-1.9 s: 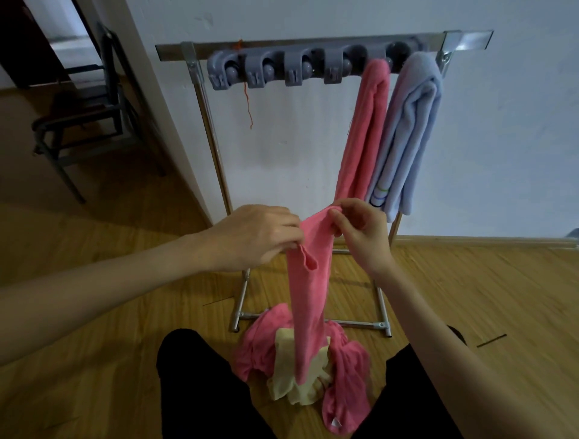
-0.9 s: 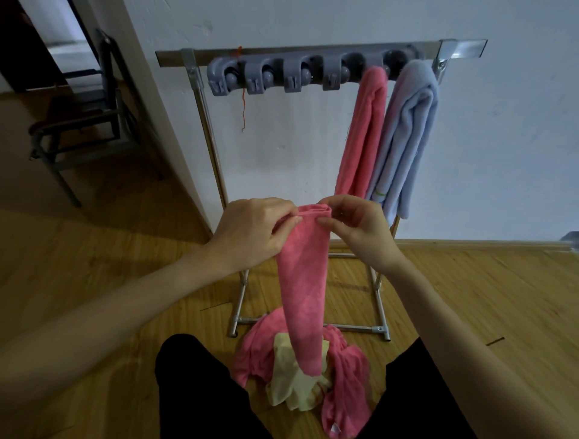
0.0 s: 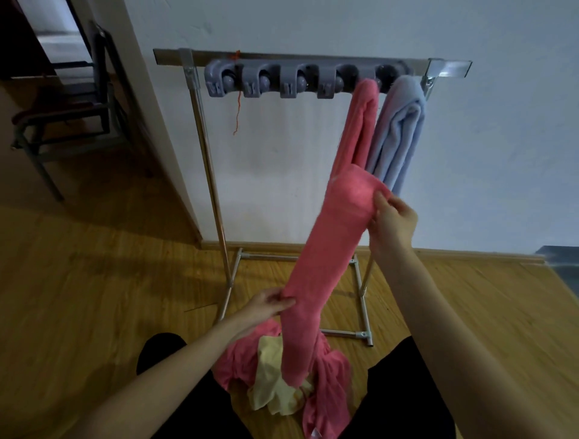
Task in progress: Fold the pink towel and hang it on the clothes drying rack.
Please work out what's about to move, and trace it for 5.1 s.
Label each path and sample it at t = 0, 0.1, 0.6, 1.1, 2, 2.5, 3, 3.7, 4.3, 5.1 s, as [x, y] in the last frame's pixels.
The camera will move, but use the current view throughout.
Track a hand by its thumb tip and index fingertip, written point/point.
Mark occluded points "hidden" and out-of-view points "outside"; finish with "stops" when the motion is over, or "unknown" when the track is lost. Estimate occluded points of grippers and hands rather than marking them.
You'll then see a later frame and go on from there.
pink towel: [321, 262] [324, 273] [271, 301] [283, 291] [316, 124] [377, 61] [367, 92] [361, 139] [362, 143] [376, 151]
left hand: [296, 304]/[297, 296] [290, 299]/[292, 291] [301, 280]/[302, 284] [287, 274]/[277, 274] [290, 141]/[298, 120] [330, 79]/[346, 56] [332, 105]/[351, 83] [340, 159]/[350, 138] [346, 172]/[339, 161] [346, 175]/[337, 171]
right hand: [374, 194]/[370, 196] [388, 220]/[386, 220] [318, 331]/[313, 294] [306, 277]/[319, 281] [361, 137]/[334, 123] [391, 74]/[386, 72] [389, 102]/[372, 102] [380, 145]/[371, 126] [383, 157]/[373, 140] [373, 170]/[386, 158]

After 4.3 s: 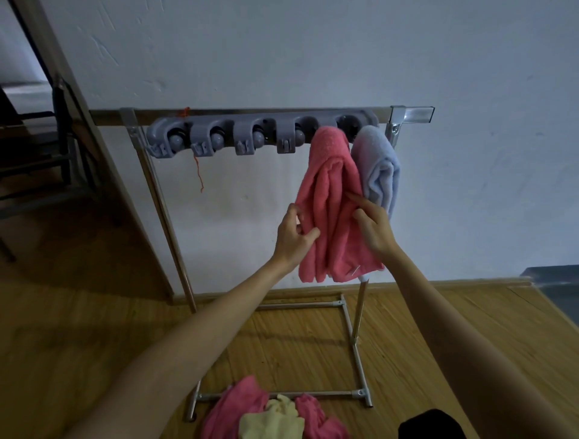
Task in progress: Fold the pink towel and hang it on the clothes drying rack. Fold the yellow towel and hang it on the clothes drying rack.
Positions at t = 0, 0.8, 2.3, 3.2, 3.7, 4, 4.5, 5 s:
pink towel: [333, 190] [359, 203] [312, 236] [286, 290] stops
yellow towel with stripes: [271, 423] [271, 423] [271, 423] [271, 423] [271, 423] [237, 378] [229, 371] outside
left hand: [317, 232]/[308, 220] [319, 231]/[309, 226] [315, 258]/[315, 252] outside/[236, 435] [264, 422]/[267, 403] [260, 426]/[262, 416] [234, 420]/[229, 422] [245, 390]/[239, 396]
right hand: [355, 213]/[343, 194] [347, 226]/[360, 212] [334, 258]/[329, 264] outside [298, 428]/[293, 406] [284, 434]/[285, 427] [287, 425]/[291, 434] [306, 396]/[305, 400]

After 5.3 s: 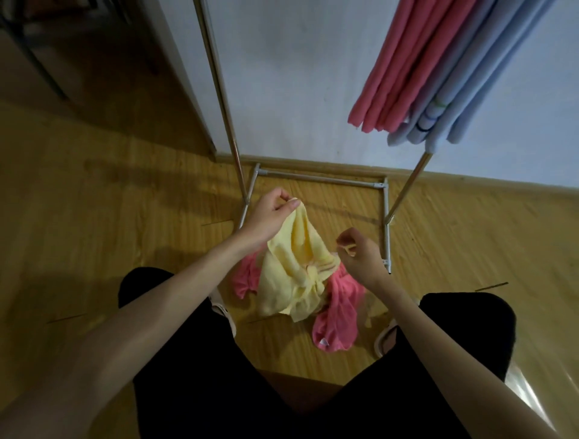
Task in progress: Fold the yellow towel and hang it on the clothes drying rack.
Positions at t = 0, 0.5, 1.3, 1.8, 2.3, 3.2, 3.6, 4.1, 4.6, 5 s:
yellow towel with stripes: [294, 262] [295, 248] [323, 219] [319, 244] [305, 233] [295, 223] [294, 217] [294, 232] [296, 235] [302, 241]
left hand: [300, 199]/[295, 204] [296, 164]/[293, 170] [286, 179]/[292, 168] [311, 253]/[290, 227] [253, 195]/[266, 204] [247, 138]/[267, 150] [256, 129]/[274, 145] [268, 127]/[288, 143] [251, 129]/[268, 146] [249, 161]/[258, 156]
right hand: [338, 248]/[336, 242] [298, 278]/[304, 272] [333, 127]/[333, 148] [341, 117]/[338, 133] [361, 149]/[367, 154] [340, 212]/[339, 196] [358, 207]/[354, 197] [322, 240]/[307, 226] [325, 213]/[333, 218] [356, 183]/[364, 181]

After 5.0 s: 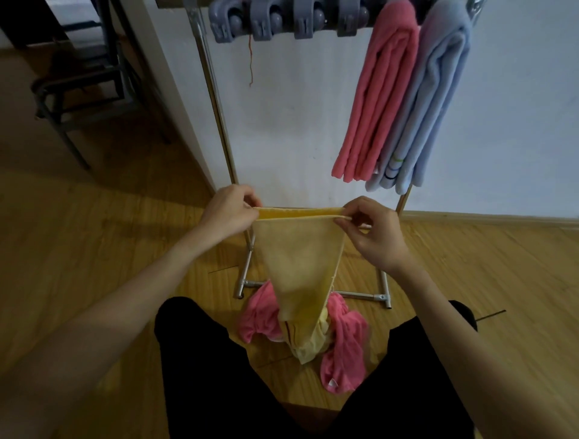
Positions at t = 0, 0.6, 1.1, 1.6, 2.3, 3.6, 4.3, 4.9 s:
yellow towel with stripes: [300, 267] [307, 258] [309, 266] [314, 258] [306, 260] [314, 236] [316, 227] [293, 249]
left hand: [257, 209]/[264, 205] [278, 200]/[316, 211] [288, 231]/[316, 229] [311, 216]/[310, 218] [320, 192]/[307, 195] [311, 147]/[306, 139] [301, 265]/[300, 260] [316, 221]/[317, 227]
right hand: [336, 219]/[341, 217] [352, 178]/[356, 167] [329, 182]/[327, 175] [331, 182]/[333, 178] [328, 188]/[322, 184] [333, 163]/[325, 160] [368, 143]/[367, 166] [352, 282]/[362, 269]

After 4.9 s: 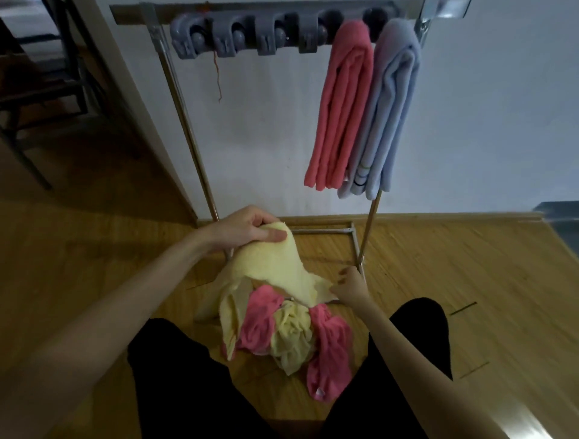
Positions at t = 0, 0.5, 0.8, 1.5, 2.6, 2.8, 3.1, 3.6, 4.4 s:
yellow towel with stripes: [267, 262] [295, 269] [314, 249] [314, 203] outside outside outside outside [304, 69]
left hand: [288, 234]/[290, 239] [304, 234]/[307, 240] [307, 239]/[307, 240] [281, 200]/[295, 200] outside outside outside [274, 43]/[287, 15] [286, 83]/[300, 66]
right hand: [330, 290]/[339, 276] [302, 262]/[294, 245] [325, 237]/[335, 239] [352, 208]/[331, 214] outside [404, 10]/outside [368, 0]/outside [330, 53]/[320, 28] [330, 114]/[314, 90]

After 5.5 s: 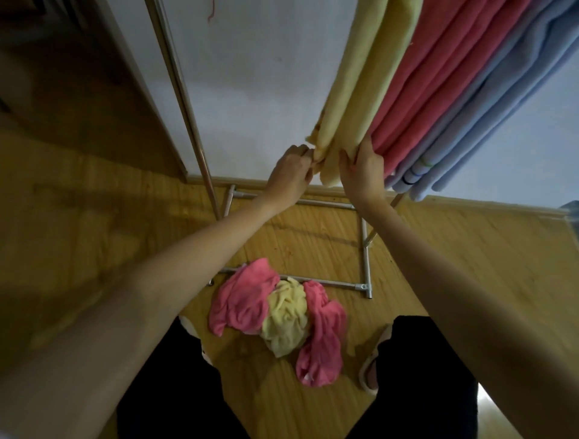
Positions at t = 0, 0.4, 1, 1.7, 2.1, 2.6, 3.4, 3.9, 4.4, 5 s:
yellow towel with stripes: [366, 77] [401, 148] stops
plain yellow towel: [285, 316] [285, 316] [285, 316] [280, 279] [299, 312] outside outside outside outside hidden
left hand: [307, 167]/[312, 163] [272, 257]/[270, 238] [275, 310]/[271, 302] [278, 300]/[280, 295] [283, 291]/[287, 290] [229, 264]/[237, 267] [316, 375]/[321, 336] [327, 357]/[314, 330] [284, 264]/[286, 263] [330, 282]/[321, 275]
right hand: [346, 148]/[360, 131] [329, 243]/[333, 232] [297, 326]/[299, 306] [293, 314]/[290, 297] [310, 310]/[309, 302] [326, 316]/[323, 313] [364, 263]/[354, 266] [378, 260]/[367, 263] [368, 288]/[369, 283] [330, 290]/[307, 290]

